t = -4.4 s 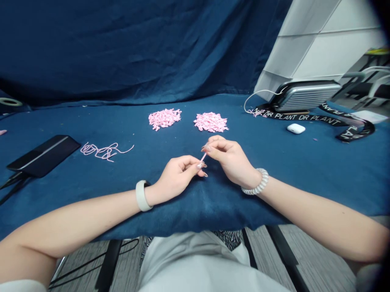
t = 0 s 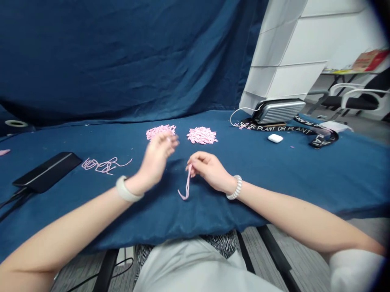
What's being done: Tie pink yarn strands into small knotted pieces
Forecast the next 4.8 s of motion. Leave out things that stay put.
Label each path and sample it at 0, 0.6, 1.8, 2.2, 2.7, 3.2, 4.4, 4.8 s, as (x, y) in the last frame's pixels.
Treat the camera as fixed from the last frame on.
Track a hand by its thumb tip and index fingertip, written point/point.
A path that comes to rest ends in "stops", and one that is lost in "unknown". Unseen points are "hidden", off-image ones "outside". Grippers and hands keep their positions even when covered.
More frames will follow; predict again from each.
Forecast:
folded pink yarn strand: (188, 185) (195, 168) (195, 162) (194, 162) (195, 160) (195, 169) (192, 170) (191, 169)
left hand: (175, 142)/(175, 137) (190, 178)/(197, 179) (191, 165)/(193, 164) (189, 164)/(191, 163) (188, 163)/(190, 163) (186, 160)/(191, 163) (181, 161)/(185, 160) (181, 161)/(184, 159)
right hand: (189, 160)/(189, 164) (195, 155)/(196, 161) (197, 150)/(198, 157) (197, 150)/(199, 156) (199, 147)/(199, 153) (199, 149)/(203, 152) (199, 154)/(202, 157) (200, 154)/(202, 156)

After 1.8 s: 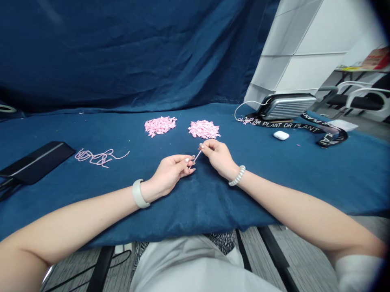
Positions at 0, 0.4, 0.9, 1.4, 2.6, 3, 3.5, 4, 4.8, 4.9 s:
folded pink yarn strand: (197, 157) (196, 157) (197, 155) (197, 164) (193, 165) (193, 165) (193, 165) (190, 185) (187, 213) (187, 213)
left hand: (193, 160)/(195, 160) (190, 159)/(192, 158) (190, 158)/(192, 158) (188, 155)/(193, 158) (183, 155)/(186, 154) (182, 155)/(186, 153) (184, 155)/(187, 154) (170, 198)/(178, 186) (173, 217)/(191, 213) (173, 212)/(184, 204)
right hand: (199, 144)/(200, 151) (200, 144)/(201, 151) (203, 142)/(202, 148) (203, 143)/(206, 147) (202, 149)/(205, 152) (202, 149)/(205, 151) (201, 149)/(205, 152) (207, 199)/(209, 204) (211, 216)/(216, 231) (210, 215)/(215, 232)

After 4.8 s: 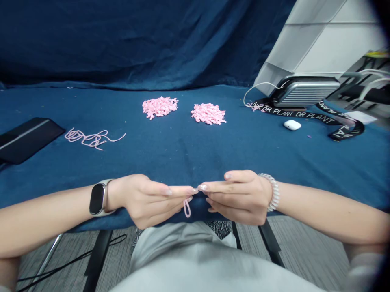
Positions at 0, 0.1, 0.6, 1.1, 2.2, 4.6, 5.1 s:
left hand: (172, 207)/(193, 205) (173, 201)/(185, 195) (176, 185)/(183, 183) (179, 209)/(185, 202) (177, 209)/(186, 203) (174, 215)/(185, 208) (175, 214)/(185, 208)
right hand: (213, 207)/(219, 223) (213, 207)/(217, 224) (212, 206)/(218, 221) (213, 204)/(211, 200) (211, 202)/(211, 198) unknown

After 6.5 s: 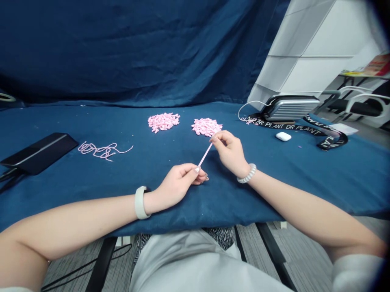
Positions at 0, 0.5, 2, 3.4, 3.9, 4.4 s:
folded pink yarn strand: (205, 156) (206, 179) (207, 179) (199, 169) (204, 159) (203, 163)
left hand: (201, 170)/(205, 178) (210, 223)/(220, 224) (206, 205)/(215, 205) (204, 181)/(205, 162) (201, 172)/(200, 174) (204, 182)/(203, 185)
right hand: (212, 138)/(211, 145) (201, 149)/(203, 156) (200, 152)/(202, 159) (203, 148)/(205, 155) (208, 142)/(209, 149) (206, 144)/(207, 150)

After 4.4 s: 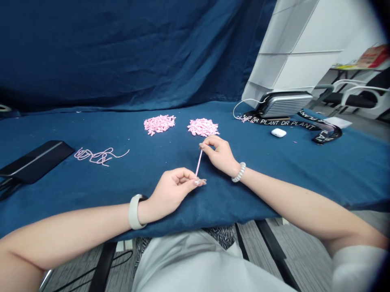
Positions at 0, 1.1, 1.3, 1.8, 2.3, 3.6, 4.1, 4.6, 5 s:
folded pink yarn strand: (199, 163) (192, 174) (194, 171) (188, 172) (187, 172) (192, 164) stops
left hand: (200, 182)/(199, 185) (205, 205)/(210, 212) (197, 171)/(197, 175) (190, 159)/(189, 163) (194, 164)/(189, 171) (195, 164)/(197, 168) (195, 165)/(195, 169) stops
right hand: (201, 144)/(203, 151) (190, 159)/(192, 164) (191, 159)/(193, 164) (191, 158)/(194, 162) (191, 167)/(193, 166) (193, 158)/(194, 164) (197, 148)/(193, 154) (192, 158)/(193, 164) (191, 159)/(195, 166)

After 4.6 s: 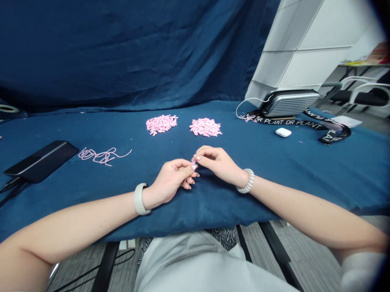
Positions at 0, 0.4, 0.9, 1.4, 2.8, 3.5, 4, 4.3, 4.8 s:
folded pink yarn strand: (194, 164) (194, 163) (194, 163) (192, 165) (198, 160) (196, 155) (197, 163) (201, 165) (197, 166)
left hand: (198, 166)/(196, 170) (198, 166)/(195, 170) (197, 164)/(194, 172) (197, 166)/(195, 173) (196, 166)/(196, 166) (190, 159)/(188, 160) (192, 163)/(190, 171) (195, 167)/(196, 174) (193, 167)/(192, 174)
right hand: (194, 159)/(195, 164) (193, 159)/(197, 167) (194, 158)/(190, 159) (193, 166)/(188, 168) (202, 147)/(203, 155) (203, 144)/(203, 151) (208, 145)/(211, 152) (207, 149)/(214, 157) (201, 158)/(206, 167)

